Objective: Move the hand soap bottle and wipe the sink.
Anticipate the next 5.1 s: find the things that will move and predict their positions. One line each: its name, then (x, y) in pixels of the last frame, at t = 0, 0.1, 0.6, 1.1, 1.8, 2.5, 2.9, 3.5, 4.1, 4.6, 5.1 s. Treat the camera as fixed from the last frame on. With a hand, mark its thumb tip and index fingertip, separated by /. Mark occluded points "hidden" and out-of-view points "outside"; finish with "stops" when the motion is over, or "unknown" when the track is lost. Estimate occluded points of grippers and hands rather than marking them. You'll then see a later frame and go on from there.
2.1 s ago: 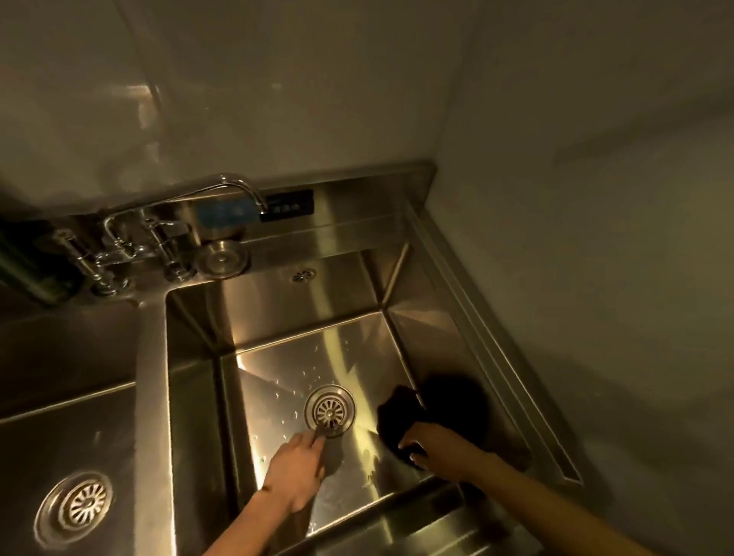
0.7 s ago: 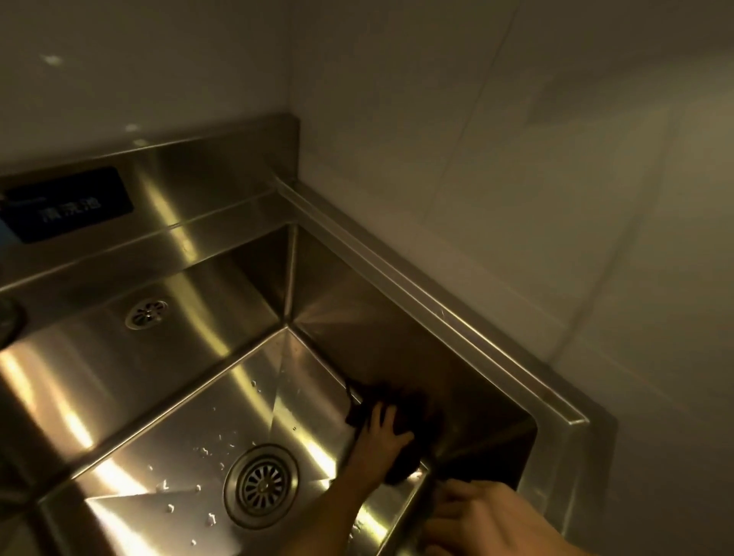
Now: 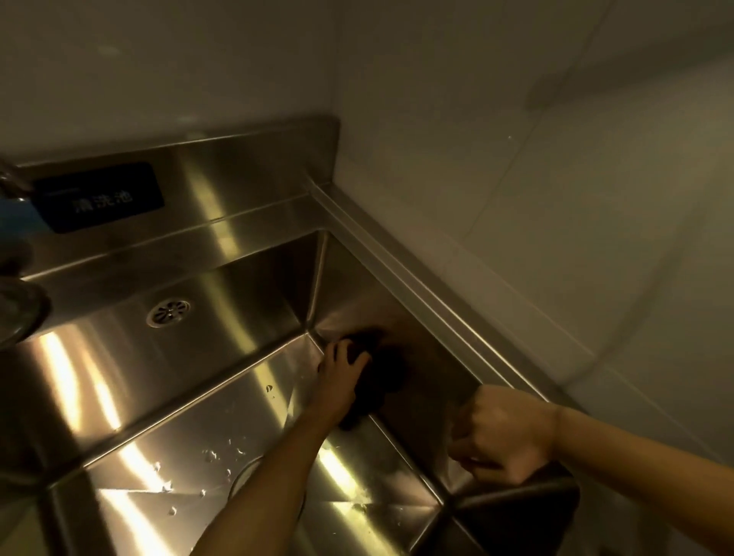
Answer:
dark brown rag: (360, 384) (354, 353) (334, 368) (200, 432) (307, 368) (358, 442) (375, 488) (377, 489) (354, 495) outside outside
left hand: (344, 380)/(365, 347) (338, 352)/(358, 317) (323, 361)/(333, 327) (185, 470)/(189, 440) (331, 388)/(322, 348) (351, 484)/(375, 433) (340, 549)/(364, 497) outside outside outside outside
right hand: (462, 465)/(473, 457) (458, 465)/(468, 457) (455, 456)/(478, 450) (465, 467)/(480, 451) (461, 460)/(473, 452) (468, 466)/(479, 456) (464, 464)/(457, 453) (387, 531)/(343, 492) (355, 493)/(319, 486) outside outside

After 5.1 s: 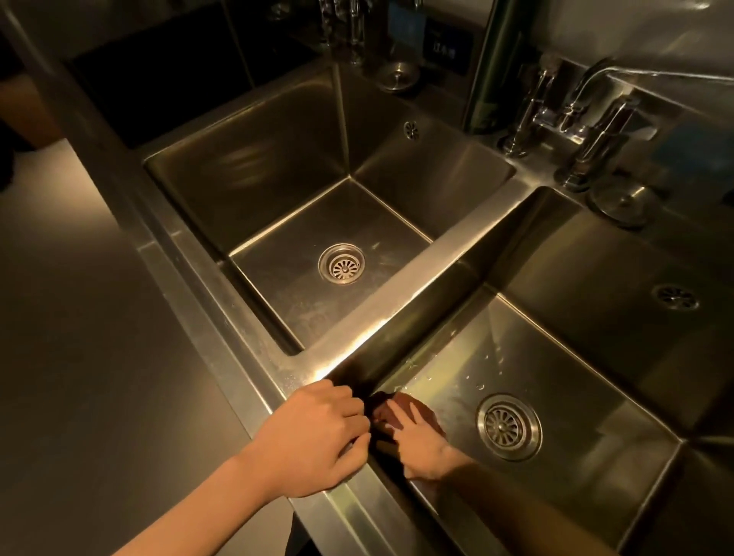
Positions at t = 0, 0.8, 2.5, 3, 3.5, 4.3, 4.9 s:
dark brown rag: (404, 422) (421, 393) (500, 321) (494, 327) (488, 333) (404, 429) (468, 533)
right hand: (399, 457)/(375, 424) (405, 423)/(393, 396) (479, 334)/(496, 312) unknown

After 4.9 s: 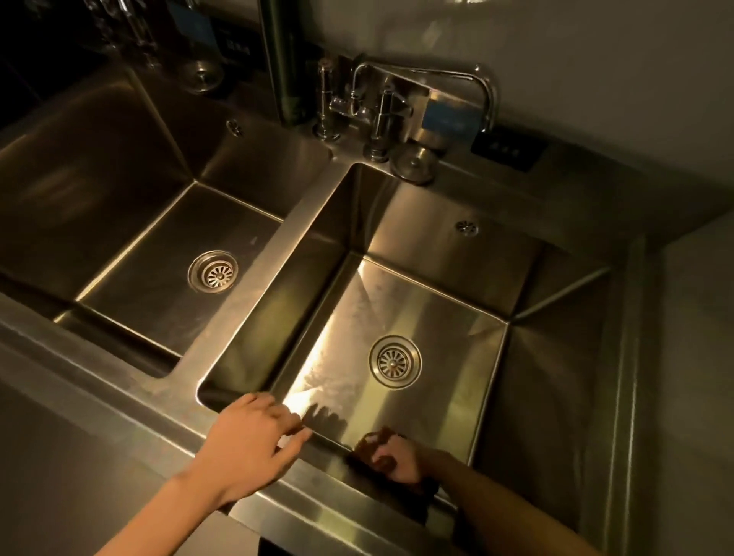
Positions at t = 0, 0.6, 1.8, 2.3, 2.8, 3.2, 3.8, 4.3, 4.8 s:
dark brown rag: (378, 452) (391, 478) (447, 364) (434, 442) (408, 481) (485, 520) (414, 514) (239, 460) (150, 382)
left hand: (311, 430)/(304, 432) (315, 429)/(287, 448) (361, 437)/(349, 433) (356, 433)/(338, 451) (355, 440)/(333, 455) (275, 461)/(280, 453) (140, 426)/(200, 361) (20, 429)/(117, 374) outside
right hand: (391, 476)/(383, 471) (412, 503)/(405, 494) (439, 389)/(439, 344) (433, 462)/(432, 430) (434, 512)/(414, 493) outside/(477, 515) (377, 529)/(403, 498) (214, 526)/(237, 485) (112, 475)/(123, 439)

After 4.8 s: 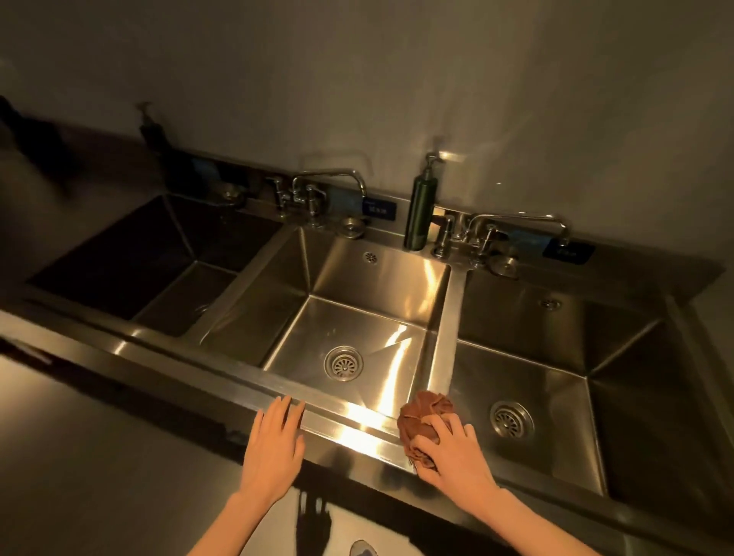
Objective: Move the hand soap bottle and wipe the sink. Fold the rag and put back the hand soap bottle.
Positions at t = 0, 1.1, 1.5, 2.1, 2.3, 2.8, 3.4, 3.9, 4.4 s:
dark brown rag: (424, 422) (208, 350) (183, 342) (81, 265) (47, 241) outside (1, 221) (26, 230) (0, 177)
left hand: (300, 434)/(301, 405) (134, 396)/(134, 355) (128, 369)/(141, 344) (33, 303)/(40, 275) outside/(2, 259) outside outside (13, 230)/(29, 221) outside
right hand: (420, 492)/(418, 465) (222, 408)/(215, 379) (168, 377)/(168, 355) (83, 280)/(83, 267) (50, 257)/(48, 244) outside (0, 230)/(9, 217) (37, 219)/(44, 215) (42, 166)/(50, 163)

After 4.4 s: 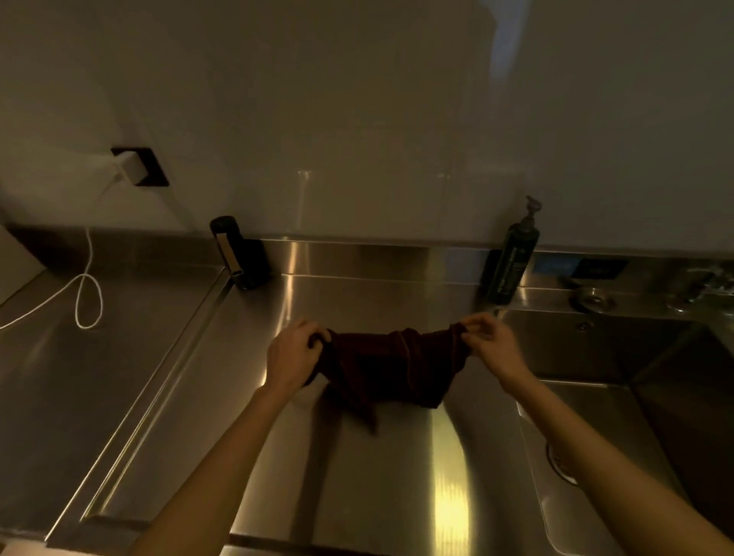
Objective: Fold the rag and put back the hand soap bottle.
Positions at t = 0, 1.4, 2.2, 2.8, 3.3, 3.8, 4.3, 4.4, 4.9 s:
dark brown rag: (390, 367) (347, 335) (353, 374) (358, 372) (358, 374) (349, 367) (340, 332) (336, 351) (340, 367)
left hand: (314, 340)/(328, 337) (305, 274)/(309, 271) (314, 277)/(320, 265) (317, 423)/(327, 405) (309, 390)/(316, 391) (299, 275)/(313, 273) (292, 210)/(304, 206) (280, 262)/(291, 257) (247, 419)/(261, 413)
right hand: (468, 337)/(464, 327) (438, 325)/(424, 324) (431, 300)/(434, 287) (406, 435)/(405, 419) (428, 436)/(428, 425) (440, 296)/(441, 294) (438, 228)/(439, 227) (427, 281)/(425, 278) (406, 438)/(398, 435)

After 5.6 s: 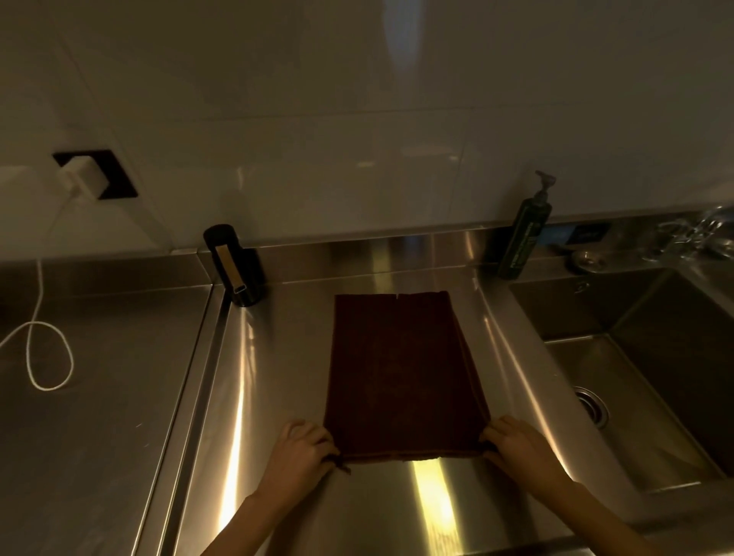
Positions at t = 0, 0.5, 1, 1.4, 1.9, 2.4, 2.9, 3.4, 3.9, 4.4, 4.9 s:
dark brown rag: (404, 378) (410, 442) (410, 390) (408, 388) (411, 389) (407, 387) (409, 384) (391, 398) (390, 394) (400, 421) (397, 417)
left hand: (331, 491)/(331, 475) (319, 524)/(326, 523) (332, 339)/(333, 338) (334, 330)/(331, 334) (349, 320)/(343, 320) (322, 316)/(315, 311) (344, 422)/(353, 403) (358, 373)/(368, 351) (369, 463)/(370, 435) (358, 448)/(363, 433) (365, 470)/(363, 438)
right hand: (496, 502)/(489, 469) (514, 511)/(502, 510) (482, 347)/(479, 349) (472, 337)/(470, 336) (465, 345)/(462, 342) (469, 348)/(464, 341) (470, 363)/(454, 354) (452, 517)/(444, 481) (442, 455)/(433, 440) (461, 434)/(452, 426) (442, 459)/(432, 440)

